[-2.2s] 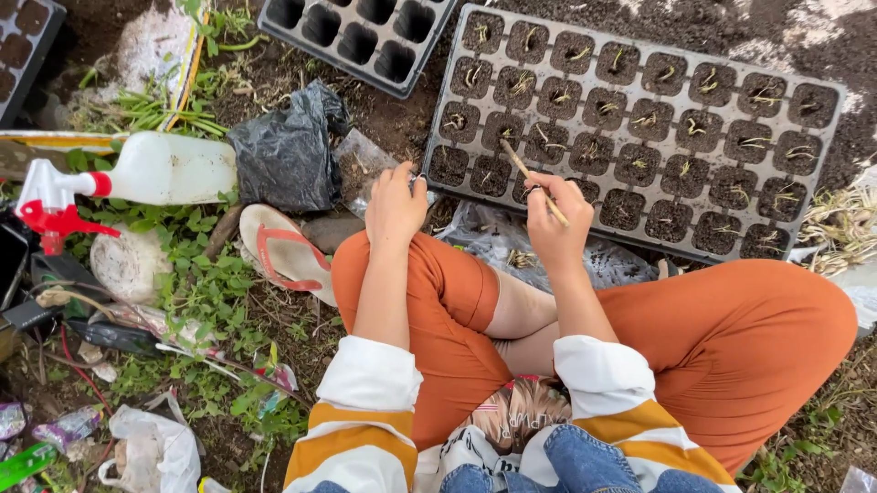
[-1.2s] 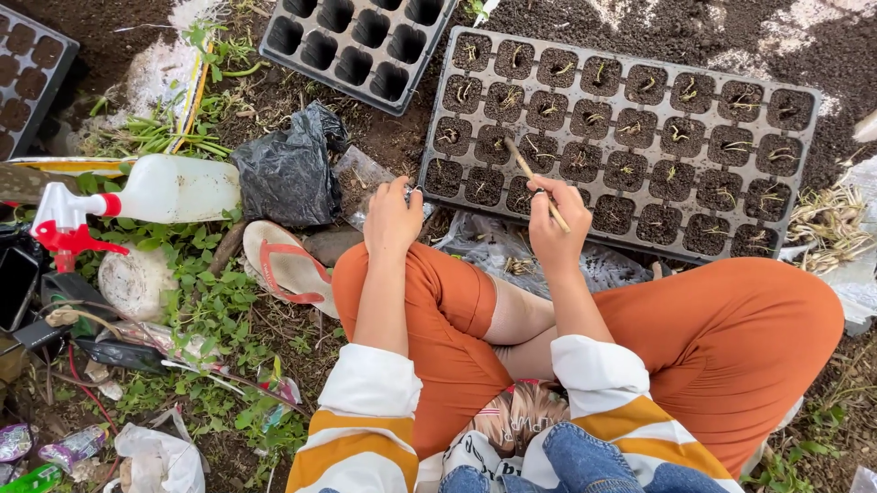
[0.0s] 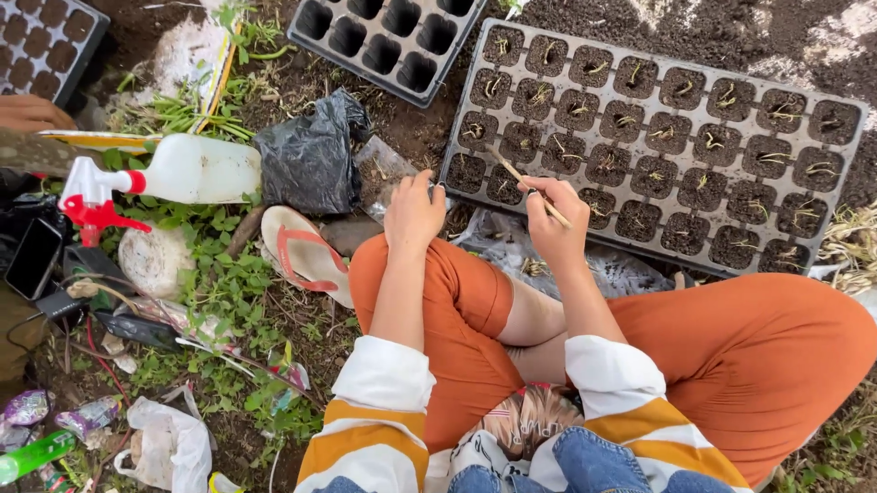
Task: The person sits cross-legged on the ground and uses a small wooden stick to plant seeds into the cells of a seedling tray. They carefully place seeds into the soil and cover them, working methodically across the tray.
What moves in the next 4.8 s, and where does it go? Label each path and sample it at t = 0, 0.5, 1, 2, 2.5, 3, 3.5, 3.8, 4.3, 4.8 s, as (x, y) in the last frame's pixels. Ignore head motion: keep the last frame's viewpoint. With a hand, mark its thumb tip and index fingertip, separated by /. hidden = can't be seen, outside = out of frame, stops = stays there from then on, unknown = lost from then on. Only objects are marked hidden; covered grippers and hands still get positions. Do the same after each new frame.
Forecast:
small wooden stick: (529, 186) (532, 180) (527, 171) (507, 174) (523, 176) (524, 167) (534, 154) (523, 137) (505, 136) (501, 127)
left hand: (437, 188)/(428, 177) (437, 179)/(434, 156) (445, 185)/(439, 165) stops
right hand: (542, 192)/(524, 182) (542, 185)/(524, 176) (538, 178)/(522, 170) (518, 181)/(504, 175) (533, 180)/(517, 175) (539, 175)/(522, 166) (542, 158)/(527, 147) (535, 141)/(521, 134) (516, 140)/(502, 135) (506, 132)/(497, 125)

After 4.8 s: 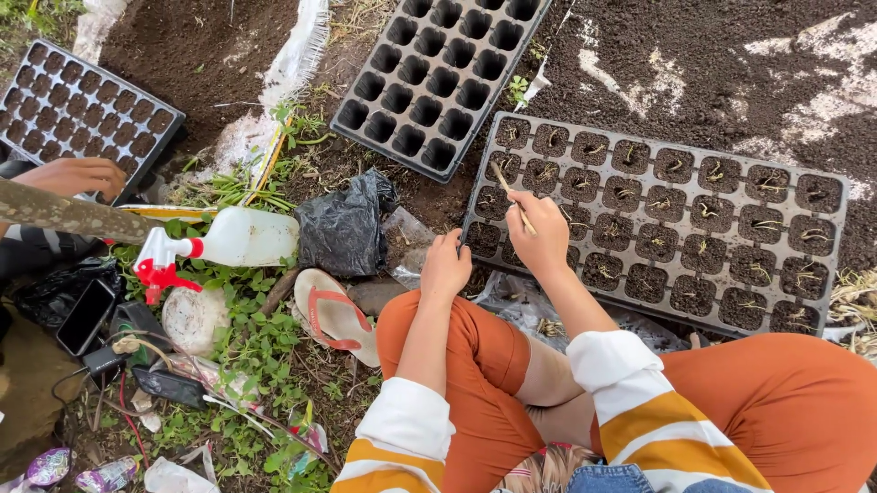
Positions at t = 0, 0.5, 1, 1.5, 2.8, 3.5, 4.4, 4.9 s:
small wooden stick: (514, 199) (520, 195) (539, 191) (540, 202) (576, 219) (567, 204) (550, 219) (559, 216)
right hand: (519, 203)/(510, 197) (525, 198)/(517, 192) (543, 197)/(531, 187) (550, 208)/(534, 199) (583, 226)/(569, 214) (577, 212)/(563, 200) (562, 225)/(547, 217) (572, 224)/(552, 214)

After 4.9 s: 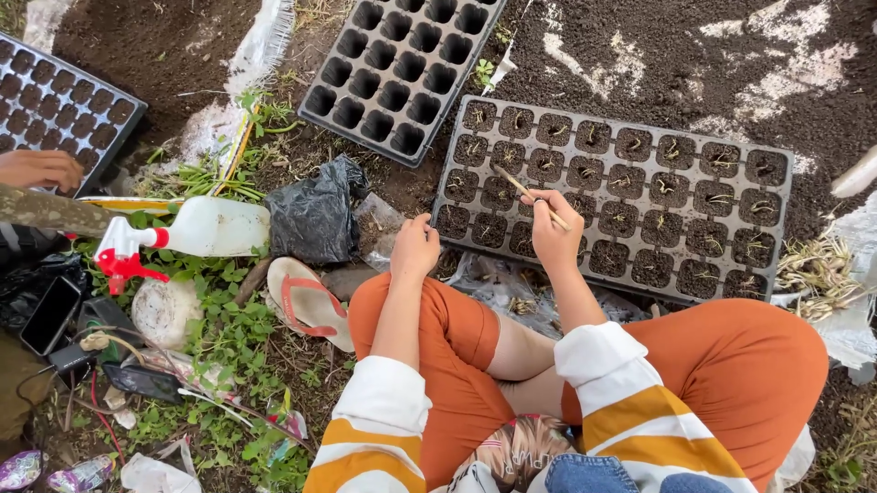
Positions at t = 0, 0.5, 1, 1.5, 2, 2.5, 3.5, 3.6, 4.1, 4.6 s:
small wooden stick: (530, 197) (552, 198) (541, 199) (537, 200) (491, 192) (502, 205) (570, 214) (572, 220) (554, 204) (564, 207)
right hand: (542, 204)/(524, 196) (562, 205)/(545, 195) (550, 204)/(534, 198) (546, 208)/(531, 202) (500, 200)/(488, 194) (514, 208)/(499, 203) (580, 223)/(565, 213) (579, 225)/(564, 217) (562, 212)/(549, 202) (573, 215)/(557, 204)

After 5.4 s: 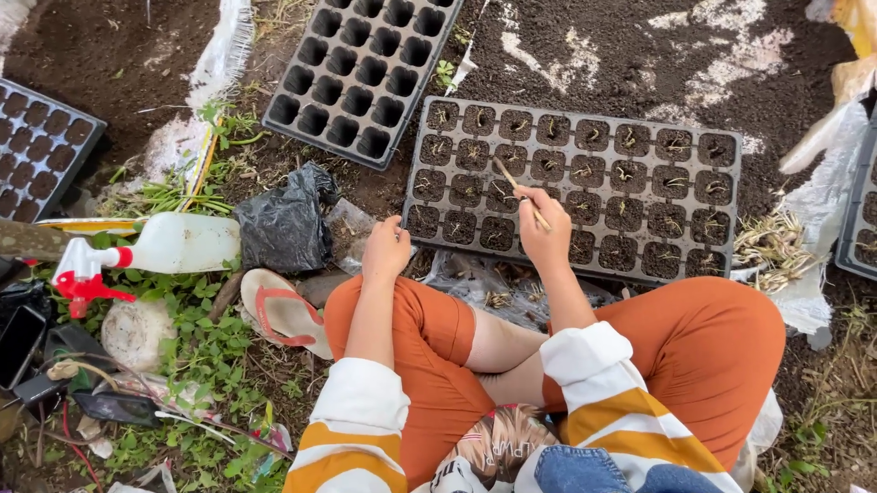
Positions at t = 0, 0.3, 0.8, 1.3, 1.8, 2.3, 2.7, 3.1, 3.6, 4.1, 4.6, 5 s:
small wooden stick: (522, 194) (524, 190) (548, 189) (547, 194) (544, 199) (534, 202) (538, 200) (546, 201) (573, 214) (557, 203) (561, 205) (572, 208)
right hand: (534, 202)/(519, 194) (534, 199)/(521, 189) (553, 199)/(542, 185) (554, 203)/(542, 191) (554, 208)/(540, 196) (544, 208)/(528, 197) (548, 206)/(533, 196) (557, 209)/(541, 198) (580, 222)/(565, 209) (564, 212)/(552, 199) (566, 214)/(556, 202) (579, 218)/(567, 206)

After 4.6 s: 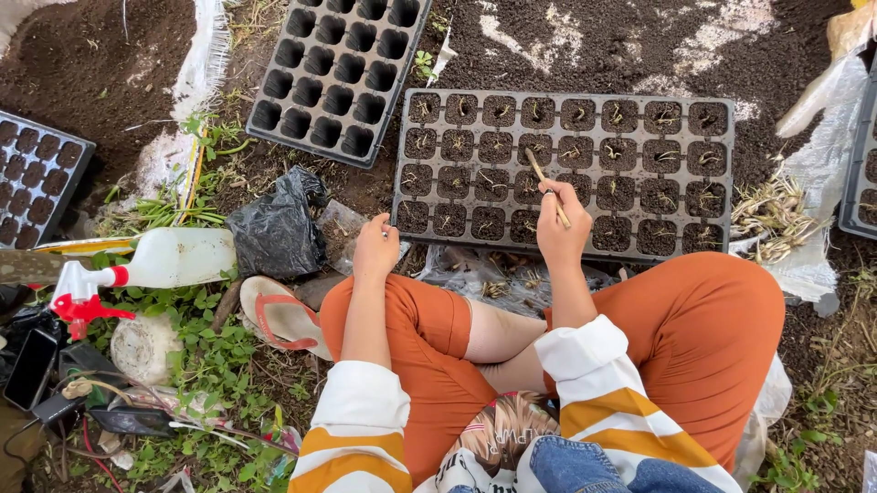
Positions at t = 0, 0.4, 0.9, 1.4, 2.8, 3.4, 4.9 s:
small wooden stick: (548, 188) (559, 190) (566, 183) (562, 179) (557, 194) (559, 188) (646, 162)
right hand: (554, 196)/(543, 185) (567, 200)/(554, 189) (573, 193)/(563, 179) (569, 189)/(558, 175) (569, 201)/(553, 192) (567, 198)/(554, 187) (651, 168)/(635, 162)

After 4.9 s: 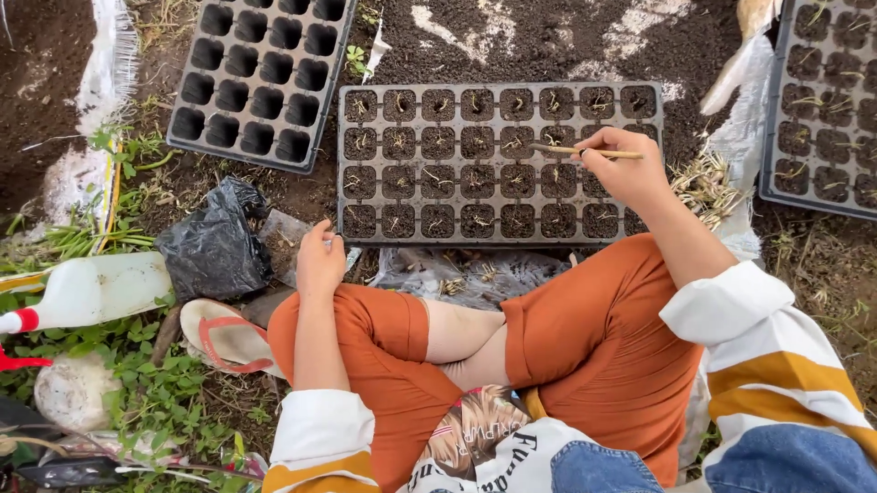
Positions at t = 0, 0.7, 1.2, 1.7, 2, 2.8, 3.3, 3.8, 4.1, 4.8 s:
small wooden stick: (586, 151) (555, 155) (568, 143) (569, 142) (569, 138) (588, 139) (585, 141) (582, 143) (574, 147) (615, 139)
right hand: (591, 157)/(576, 152) (568, 161)/(552, 159) (576, 147)/(562, 146) (576, 145)/(562, 142) (574, 145)/(558, 140) (589, 141)/(574, 142) (590, 136)/(582, 142) (588, 141)/(576, 146) (581, 144)/(568, 147) (620, 137)/(606, 143)

